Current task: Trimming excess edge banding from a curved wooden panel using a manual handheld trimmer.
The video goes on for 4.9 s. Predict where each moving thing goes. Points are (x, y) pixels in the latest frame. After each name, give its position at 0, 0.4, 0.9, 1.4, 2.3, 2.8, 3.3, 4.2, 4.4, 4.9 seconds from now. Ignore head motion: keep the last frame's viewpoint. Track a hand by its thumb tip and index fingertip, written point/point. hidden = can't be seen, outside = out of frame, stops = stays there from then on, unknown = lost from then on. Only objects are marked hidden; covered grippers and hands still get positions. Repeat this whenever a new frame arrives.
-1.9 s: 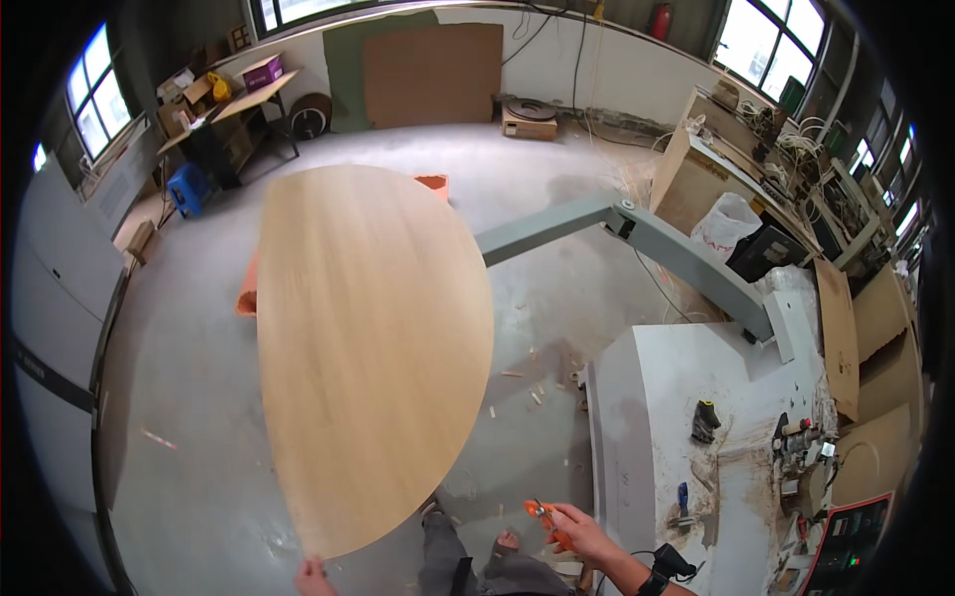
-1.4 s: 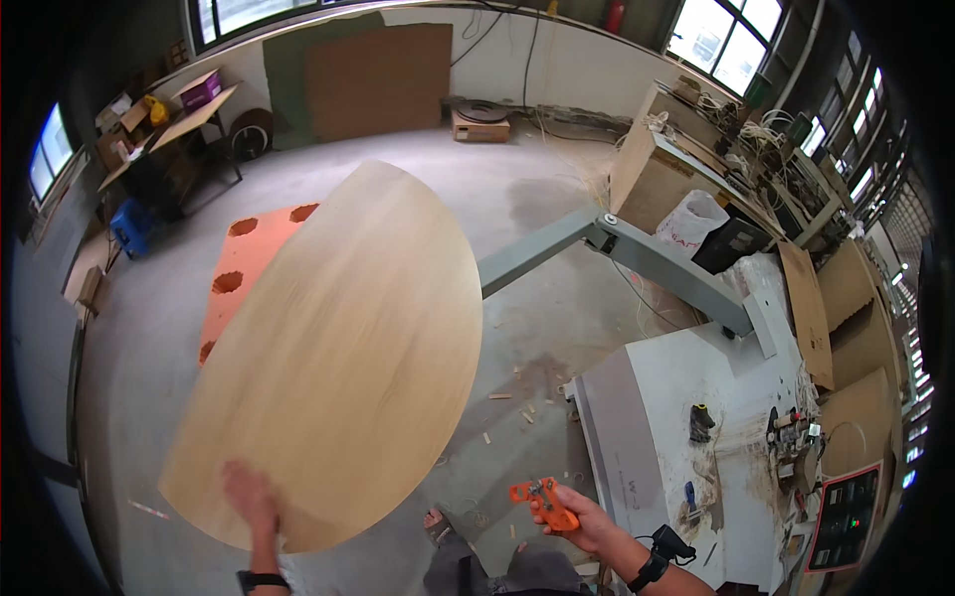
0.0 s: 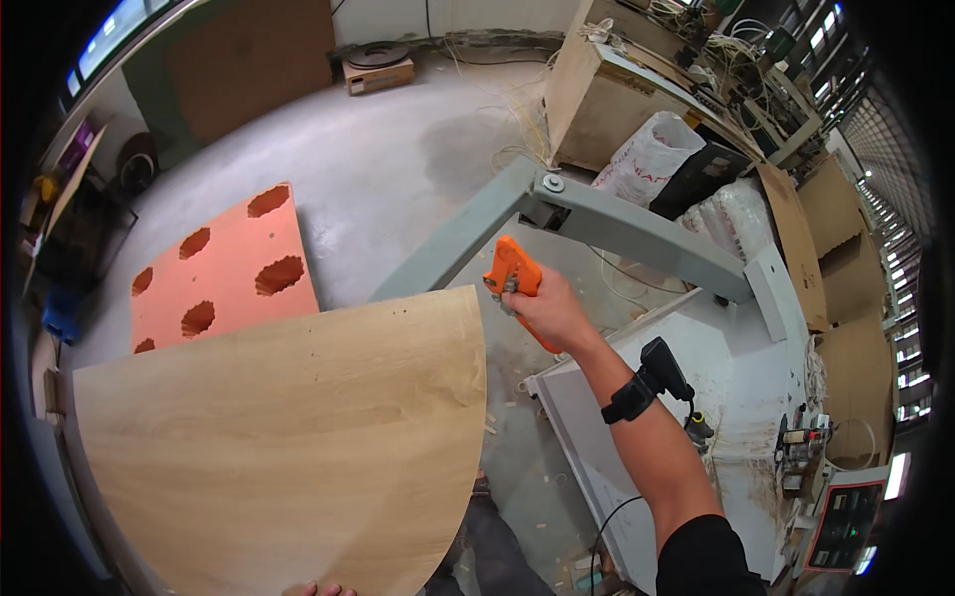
semicircular wooden panel: (291, 454) (296, 449) (293, 444) (294, 446) (296, 446) (296, 446) (300, 447) (254, 435) (273, 441) (304, 545)
orange handheld edge trimmer: (516, 283) (518, 285) (521, 290) (513, 289) (512, 288) (510, 293) (504, 304) (377, 440) (388, 497) outside
left hand: outside outside outside outside outside outside outside (181, 518)/(154, 502) (170, 590)/(176, 587) outside
right hand: (507, 291)/(506, 272) (510, 306)/(505, 288) (513, 310)/(508, 295) (507, 309)/(499, 289) (504, 307)/(498, 282) (504, 304)/(495, 282) (511, 306)/(495, 288) (398, 442)/(362, 427) (407, 499)/(373, 483) outside

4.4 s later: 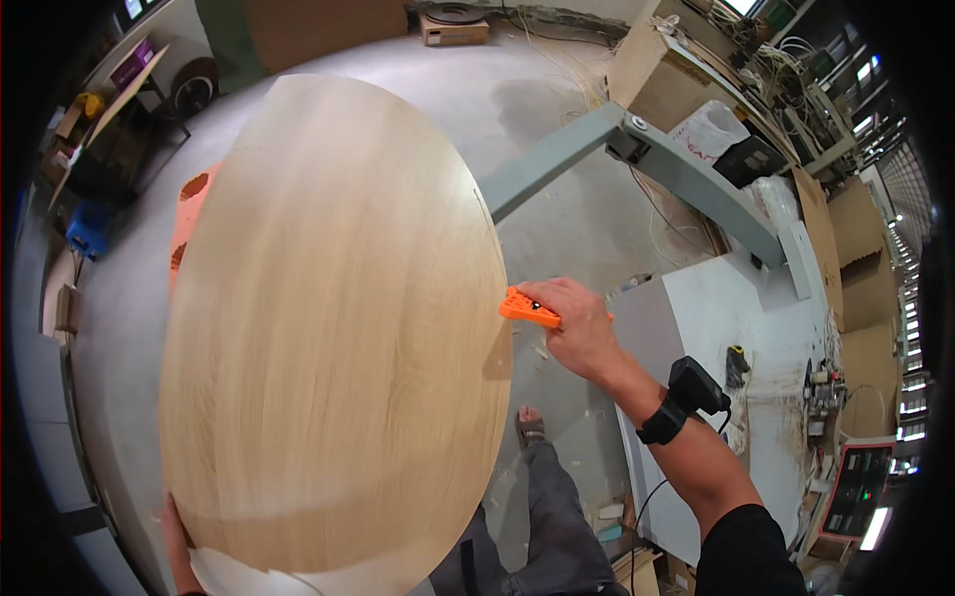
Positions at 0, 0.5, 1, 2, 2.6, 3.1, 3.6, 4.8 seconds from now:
semicircular wooden panel: (336, 325) (379, 413) (490, 458) (351, 426) (288, 383) (284, 329) (152, 255) (375, 319)
orange handheld edge trimmer: (533, 310) (597, 483) outside (662, 595) (638, 439) (532, 154) (695, 84) hidden
left hand: (167, 493)/(175, 491) outside (524, 541)/(520, 519) outside (319, 554)/(278, 557) (178, 510)/(188, 506) (76, 458)/(83, 436) (362, 524)/(354, 503)
right hand: (549, 315)/(523, 290) (607, 480)/(596, 465) outside (666, 590)/(666, 577) (627, 445)/(623, 416) (529, 150)/(510, 145) (707, 67)/(685, 60) (601, 363)/(585, 348)

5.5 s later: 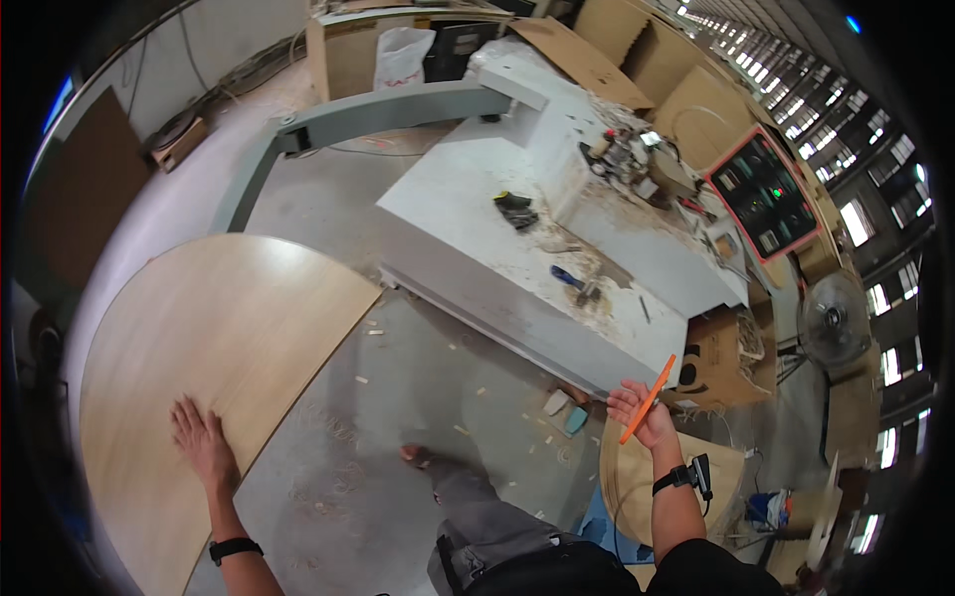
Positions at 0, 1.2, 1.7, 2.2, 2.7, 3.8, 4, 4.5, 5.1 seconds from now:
semicircular wooden panel: (201, 372) (183, 462) (184, 399) (206, 385) hidden (223, 379) (208, 369) (188, 394) (231, 434)
orange handheld edge trimmer: (648, 399) (499, 350) (325, 236) (300, 181) (291, 172) (290, 176) (272, 193) (241, 255) (239, 290)
left hand: (209, 414)/(184, 397) (285, 461)/(250, 447) (314, 469)/(273, 439) (328, 507)/(315, 480) unknown
right hand: (645, 382)/(624, 383) (508, 353)/(495, 354) (330, 237)/(323, 234) (293, 193)/(302, 189) (285, 183)/(293, 179) (283, 189)/(291, 184) (265, 207)/(274, 201) (237, 271)/(245, 262) (238, 307)/(247, 296)

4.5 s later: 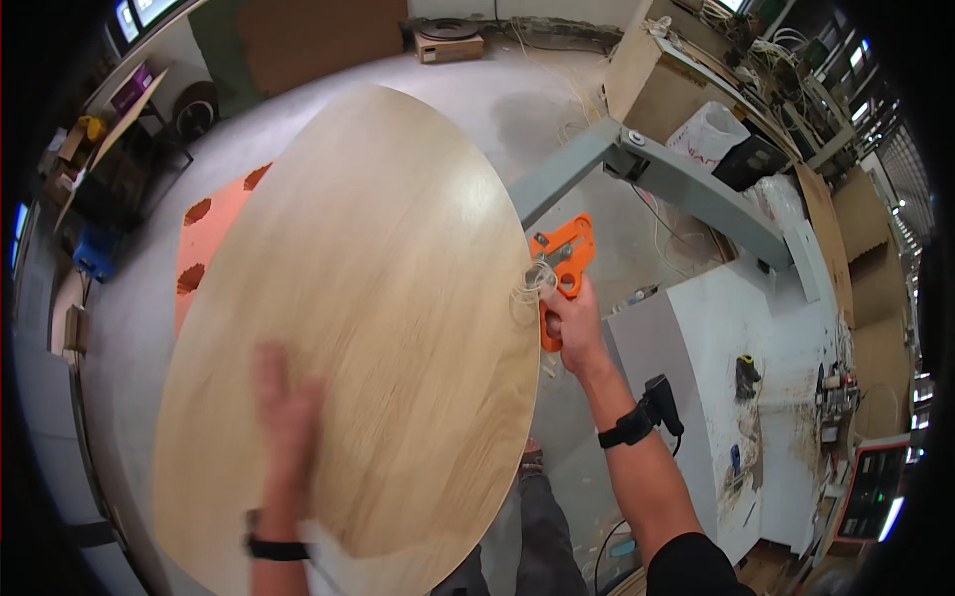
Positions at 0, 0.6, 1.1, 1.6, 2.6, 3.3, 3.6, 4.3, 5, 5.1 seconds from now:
semicircular wooden panel: (351, 343) (347, 379) (407, 471) (523, 491) (397, 474) (400, 461) (412, 464) (469, 495) (482, 487) (481, 487)
orange handheld edge trimmer: (560, 268) (543, 317) (612, 454) (641, 570) (658, 494) (614, 402) (624, 415) (652, 488) (651, 527) (648, 531)
left hand: (314, 382)/(275, 348) (222, 586)/(233, 584) outside (540, 550)/(556, 523) outside outside outside/(474, 586) (511, 578)/(513, 553) (509, 557)/(514, 531) (509, 556)/(515, 529)
right hand: (544, 284)/(556, 279) (530, 336)/(543, 327) (597, 477)/(604, 459) (630, 593)/(642, 572) (622, 521)/(646, 496) (603, 425)/(610, 408) (611, 437)/(616, 418) (638, 512)/(644, 488) (633, 547)/(643, 533) (630, 551)/(640, 537)

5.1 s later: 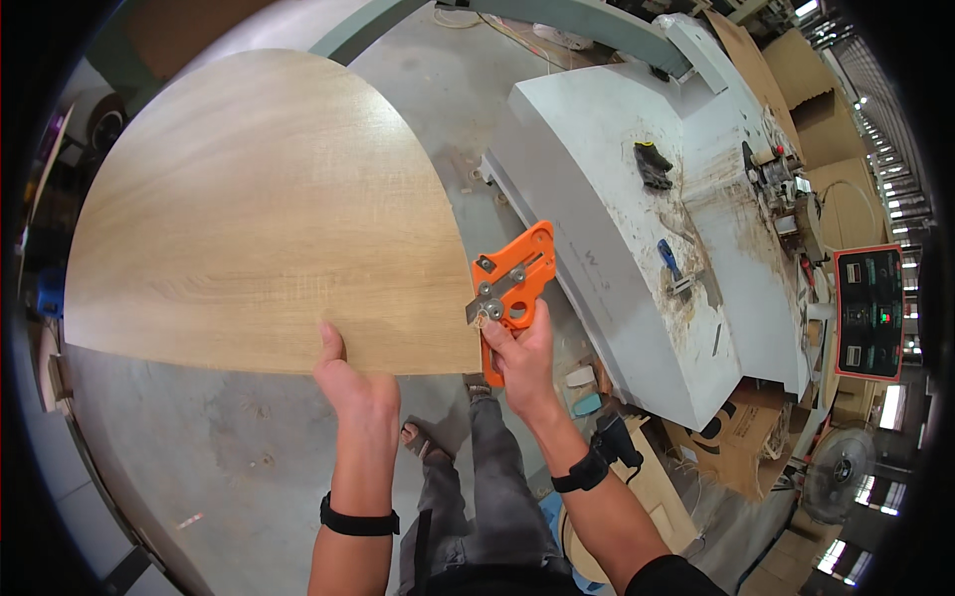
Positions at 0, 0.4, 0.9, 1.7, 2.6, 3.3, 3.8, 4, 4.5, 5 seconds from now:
semicircular wooden panel: (269, 226) (269, 217) (241, 216) (194, 256) (161, 195) (243, 139) (251, 147) stops
orange handheld edge trimmer: (510, 289) (515, 333) (552, 399) (471, 238) (428, 107) (456, 2) (445, 1) stops
left hand: (322, 322)/(340, 300) (319, 311)/(338, 290) (446, 341)/(430, 324) (274, 534)/(240, 522) (288, 311)/(252, 246) (256, 367)/(256, 323) (254, 381)/(252, 344) stops
right hand: (489, 319)/(505, 302) (489, 362)/(507, 340) (550, 419)/(560, 414) (472, 256)/(473, 270) (414, 109)/(413, 91) (452, 11)/(456, 9) (442, 8)/(442, 3) (442, 8)/outside stops

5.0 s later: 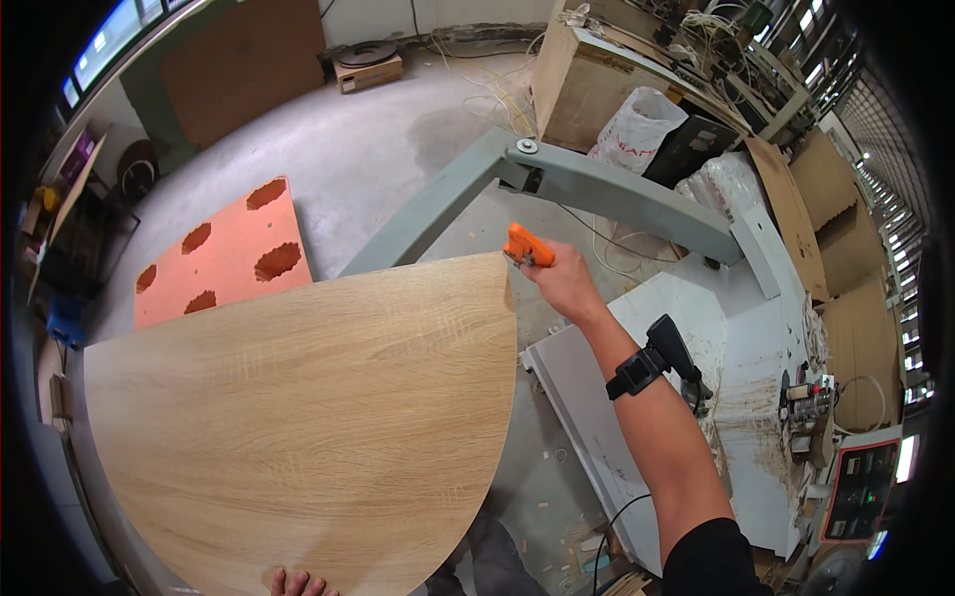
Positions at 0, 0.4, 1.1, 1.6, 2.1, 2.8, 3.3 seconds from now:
semicircular wooden panel: (307, 420) (309, 421) (244, 424) (271, 429) (287, 526) (336, 560) (338, 574)
orange handheld edge trimmer: (528, 249) (528, 253) (434, 323) (405, 495) outside outside outside
left hand: outside/(333, 590) outside/(335, 591) (403, 540)/(367, 495) (168, 556)/(164, 552) outside outside outside
right hand: (526, 265)/(518, 244) (528, 266)/(519, 242) (450, 324)/(422, 309) (420, 495)/(390, 480) outside outside outside

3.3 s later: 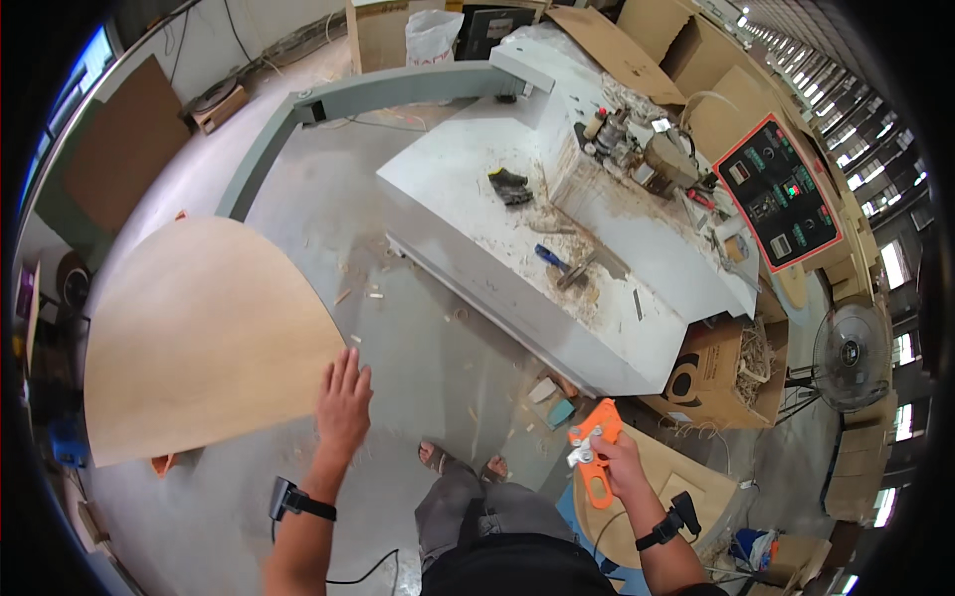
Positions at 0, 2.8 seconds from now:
semicircular wooden panel: (206, 335) outside
left hand: (368, 391)/(365, 369) outside
right hand: (594, 439)/(590, 429) (119, 573)/(129, 577)

